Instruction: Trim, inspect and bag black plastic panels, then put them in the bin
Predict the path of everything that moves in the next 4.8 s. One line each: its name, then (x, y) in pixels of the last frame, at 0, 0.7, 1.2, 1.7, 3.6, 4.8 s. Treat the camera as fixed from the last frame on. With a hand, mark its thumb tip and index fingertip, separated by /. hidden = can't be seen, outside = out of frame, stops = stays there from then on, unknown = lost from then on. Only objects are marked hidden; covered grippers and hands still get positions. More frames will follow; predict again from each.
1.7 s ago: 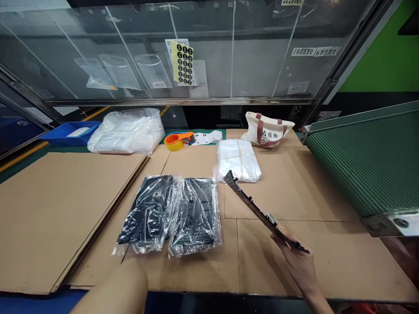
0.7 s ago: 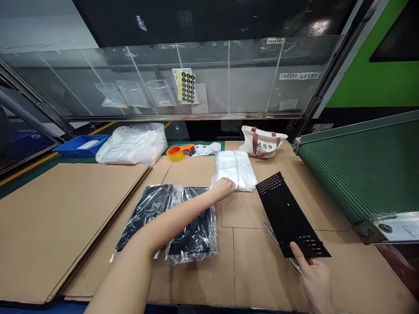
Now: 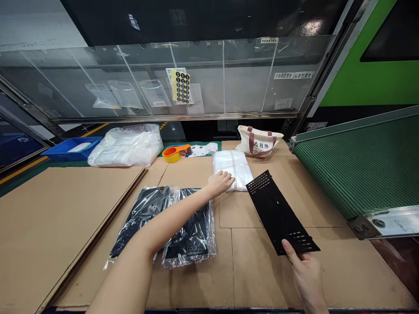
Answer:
black perforated plastic panel: (280, 215) (260, 209) (250, 200) (249, 199) (257, 208) (252, 214)
clear plastic bag: hidden (231, 168) (231, 169) (229, 169) (215, 160) (237, 174)
left hand: (227, 181)/(229, 183) (230, 182)/(228, 179) (231, 182)/(229, 180) (229, 172)/(227, 172) (203, 139)/(200, 143) (238, 191)/(240, 194)
right hand: (282, 240)/(282, 249) (266, 230)/(263, 229) (255, 220)/(252, 221) (254, 219)/(253, 227) (264, 221)/(261, 221) (253, 244)/(254, 248)

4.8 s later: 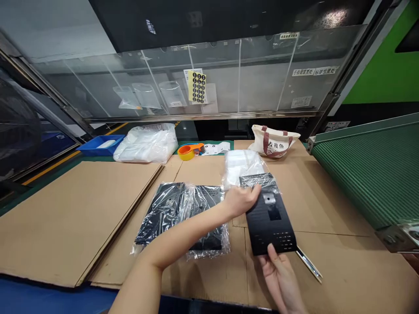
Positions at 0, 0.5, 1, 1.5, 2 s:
black perforated plastic panel: (268, 214) (257, 211) (262, 209) (235, 207) (262, 192)
clear plastic bag: (252, 173) (253, 207) (265, 210) (239, 210) (264, 192)
left hand: (253, 190)/(254, 193) (266, 235)/(270, 229) (251, 250)/(256, 252) (245, 249)/(245, 239) (236, 237)/(236, 216)
right hand: (269, 243)/(270, 248) (263, 246)/(263, 248) (265, 242)/(263, 225) (260, 244)/(247, 229) (249, 254)/(251, 229)

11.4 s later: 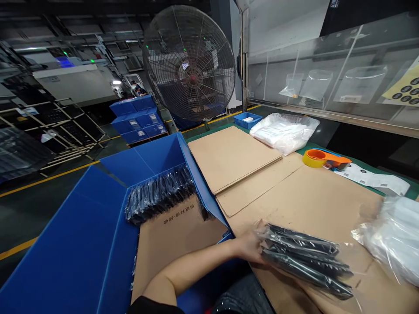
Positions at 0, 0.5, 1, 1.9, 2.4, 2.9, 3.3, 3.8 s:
stack of bagged black panels: (304, 257) (178, 218) (163, 209) hidden hidden (195, 203) (197, 203) (195, 198)

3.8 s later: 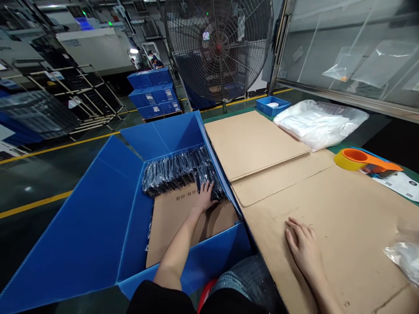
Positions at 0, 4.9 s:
left hand: (218, 202)/(214, 184) outside

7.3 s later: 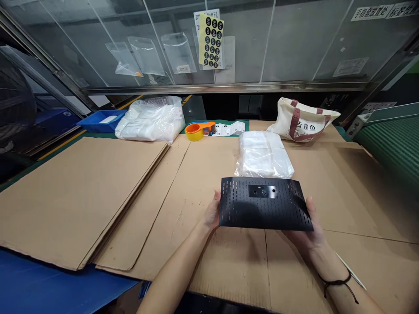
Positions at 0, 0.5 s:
left hand: (218, 188)/(242, 193) (224, 182)/(230, 182)
right hand: (308, 195)/(283, 194) (287, 205)/(276, 201)

